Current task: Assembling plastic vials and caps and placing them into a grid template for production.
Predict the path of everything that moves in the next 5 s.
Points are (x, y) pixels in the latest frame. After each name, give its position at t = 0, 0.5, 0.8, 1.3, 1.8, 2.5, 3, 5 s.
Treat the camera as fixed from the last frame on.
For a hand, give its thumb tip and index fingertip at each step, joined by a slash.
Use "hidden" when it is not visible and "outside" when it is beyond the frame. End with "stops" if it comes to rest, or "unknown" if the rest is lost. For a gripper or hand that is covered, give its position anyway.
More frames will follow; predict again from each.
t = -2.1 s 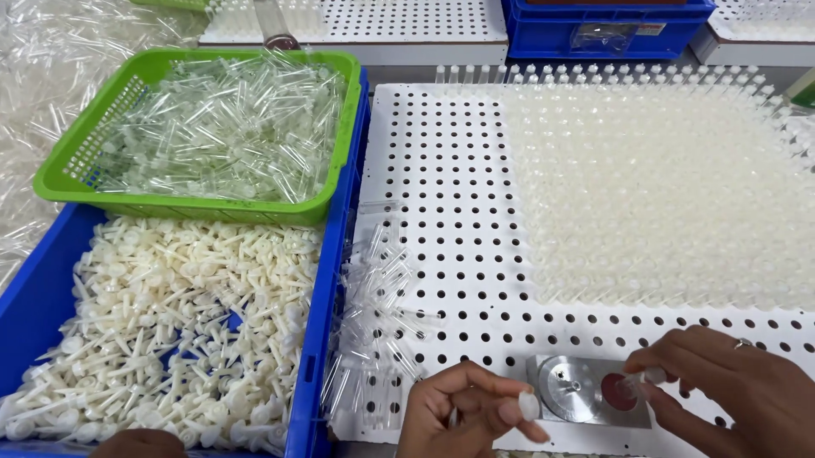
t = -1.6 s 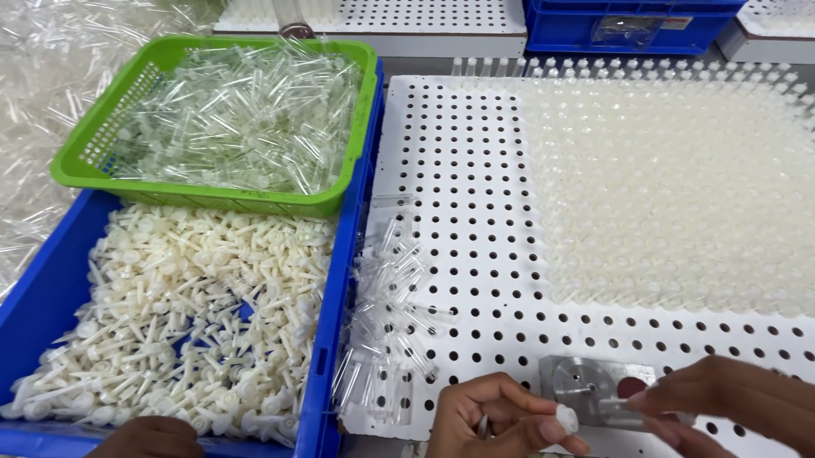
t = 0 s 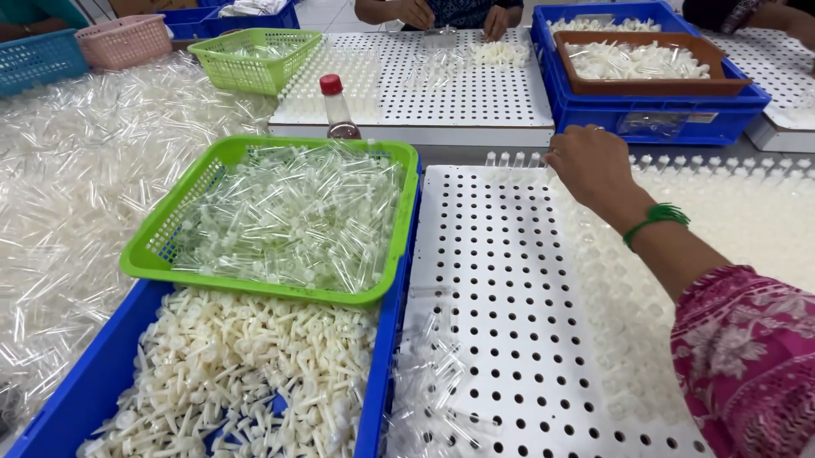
clear plastic vial: hidden hidden hidden hidden (634, 445) outside outside hidden
right hand: (545, 162)/(558, 160) (505, 199)/(514, 175) (451, 282)/(453, 277) (450, 306)/(461, 297) outside/(630, 452) outside outside (545, 413)/(541, 392)

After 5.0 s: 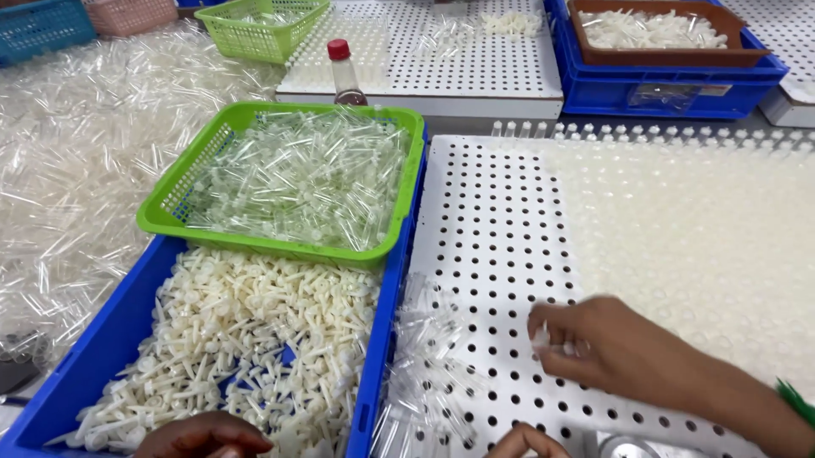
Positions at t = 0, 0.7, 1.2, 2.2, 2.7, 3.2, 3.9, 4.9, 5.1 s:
clear plastic vial: (558, 343) outside outside (585, 157) hidden hidden hidden hidden hidden
white stemmed cap: hidden outside outside (571, 168) hidden hidden hidden hidden hidden
clear plastic vial: hidden hidden hidden hidden hidden (445, 320) (654, 368) outside outside
right hand: (539, 360)/(537, 343) outside outside (571, 160)/(580, 161) (535, 184)/(545, 154) (472, 321)/(448, 309) (680, 398)/(668, 361) outside outside

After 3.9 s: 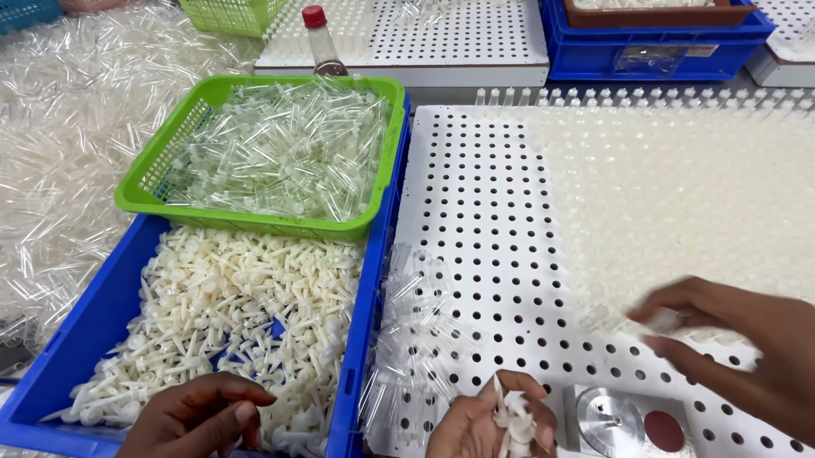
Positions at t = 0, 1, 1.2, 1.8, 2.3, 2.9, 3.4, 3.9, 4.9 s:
clear plastic vial: (630, 321) (699, 436) (695, 445) outside (602, 353) hidden hidden hidden hidden
white stemmed cap: hidden outside outside outside (574, 359) hidden hidden hidden hidden
bunch of white stemmed caps: (514, 420) (508, 454) (505, 456) outside (488, 433) hidden hidden hidden outside
clear plastic vial: hidden hidden hidden hidden hidden hidden (488, 305) (652, 373) outside
left hand: (247, 404)/(257, 400) (231, 425)/(238, 416) (232, 430)/(241, 420) (225, 449)/(233, 436) (200, 425)/(211, 410) (130, 366)/(147, 355) (171, 396)/(189, 385) unknown
right hand: (654, 347)/(644, 314) (695, 454)/(689, 426) outside/(681, 428) outside/(638, 457) (614, 347)/(611, 337) (526, 147)/(538, 124) (495, 321)/(500, 307) (647, 391)/(634, 368) outside

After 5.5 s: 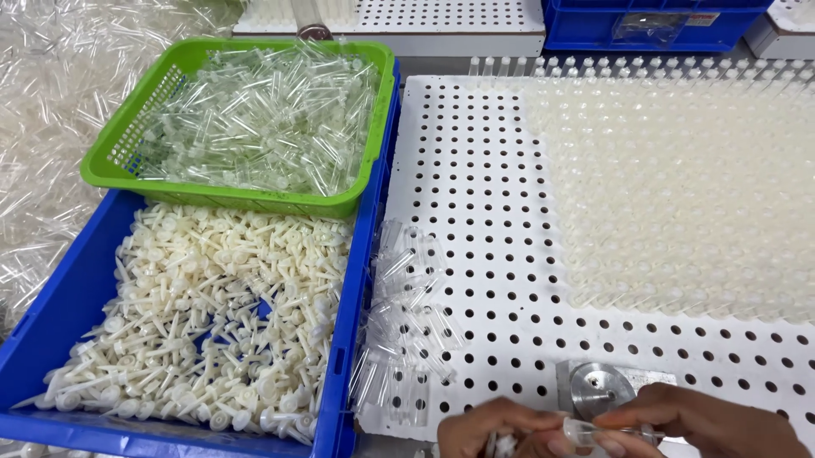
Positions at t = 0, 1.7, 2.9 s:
clear plastic vial: hidden (539, 322) (632, 435)
left hand: (542, 425)/(545, 417) (512, 393)/(547, 366) (560, 426)/(556, 426)
right hand: (636, 443)/(616, 419) (536, 340)/(539, 328) (629, 413)/(650, 436)

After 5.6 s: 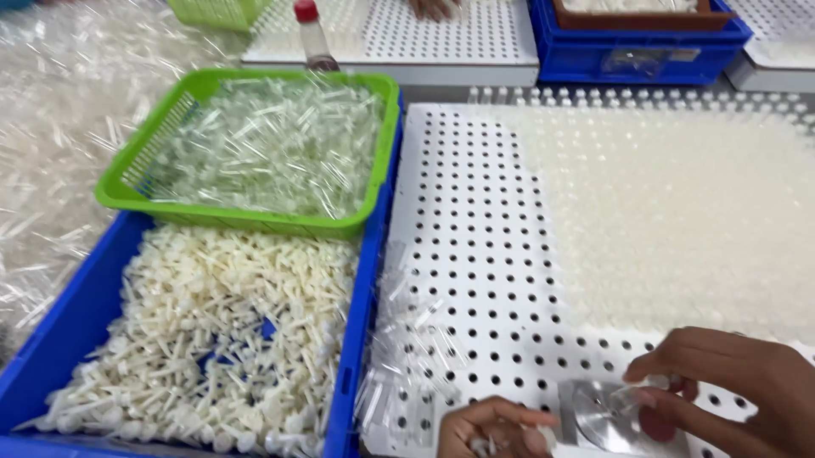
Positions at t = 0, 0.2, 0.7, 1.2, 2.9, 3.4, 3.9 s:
clear plastic vial: (641, 391) (677, 421) (648, 453) (595, 443) hidden hidden hidden
white stemmed cap: (545, 438) (551, 436) (560, 454) (558, 446) hidden hidden hidden
clear plastic vial: hidden hidden hidden hidden (429, 304) (579, 329) (683, 425)
white stemmed cap: hidden hidden hidden hidden hidden (525, 427) (554, 449)
left hand: (536, 434)/(539, 426) (541, 427)/(550, 424) (544, 448)/(545, 453) (549, 454)/(548, 451) unknown
right hand: (640, 398)/(631, 378) (680, 429)/(667, 405) (665, 449)/(644, 419) (614, 452)/(600, 430) (442, 317)/(436, 300) (565, 345)/(549, 329) (683, 438)/(675, 417)

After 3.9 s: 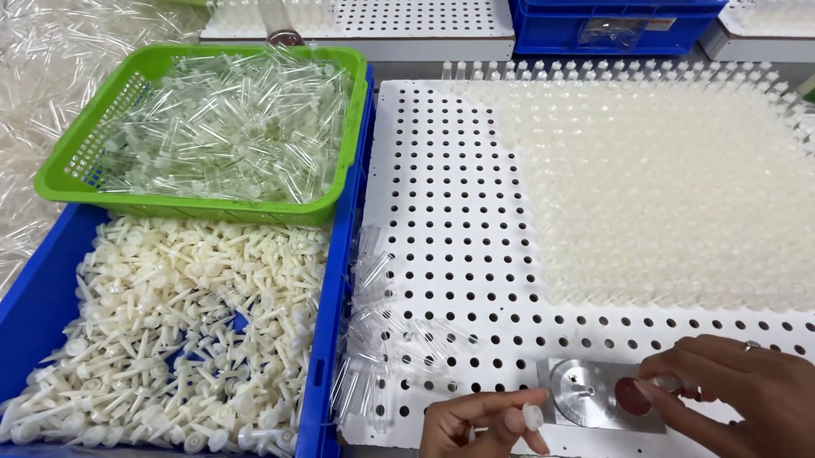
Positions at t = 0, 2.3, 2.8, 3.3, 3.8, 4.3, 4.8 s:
clear plastic vial: (655, 385) (538, 118) hidden hidden hidden hidden hidden
white stemmed cap: (532, 416) (509, 127) hidden hidden hidden hidden hidden
clear plastic vial: hidden hidden hidden (500, 305) (633, 359) (650, 386) (579, 431)
white stemmed cap: hidden hidden hidden (503, 398) (523, 403) (537, 411) (552, 430)
right hand: (655, 398)/(647, 378) (522, 125)/(530, 125) (460, 108)/(465, 76) (490, 328)/(490, 312) (625, 370)/(621, 359) (648, 401)/(646, 380) (610, 438)/(594, 413)

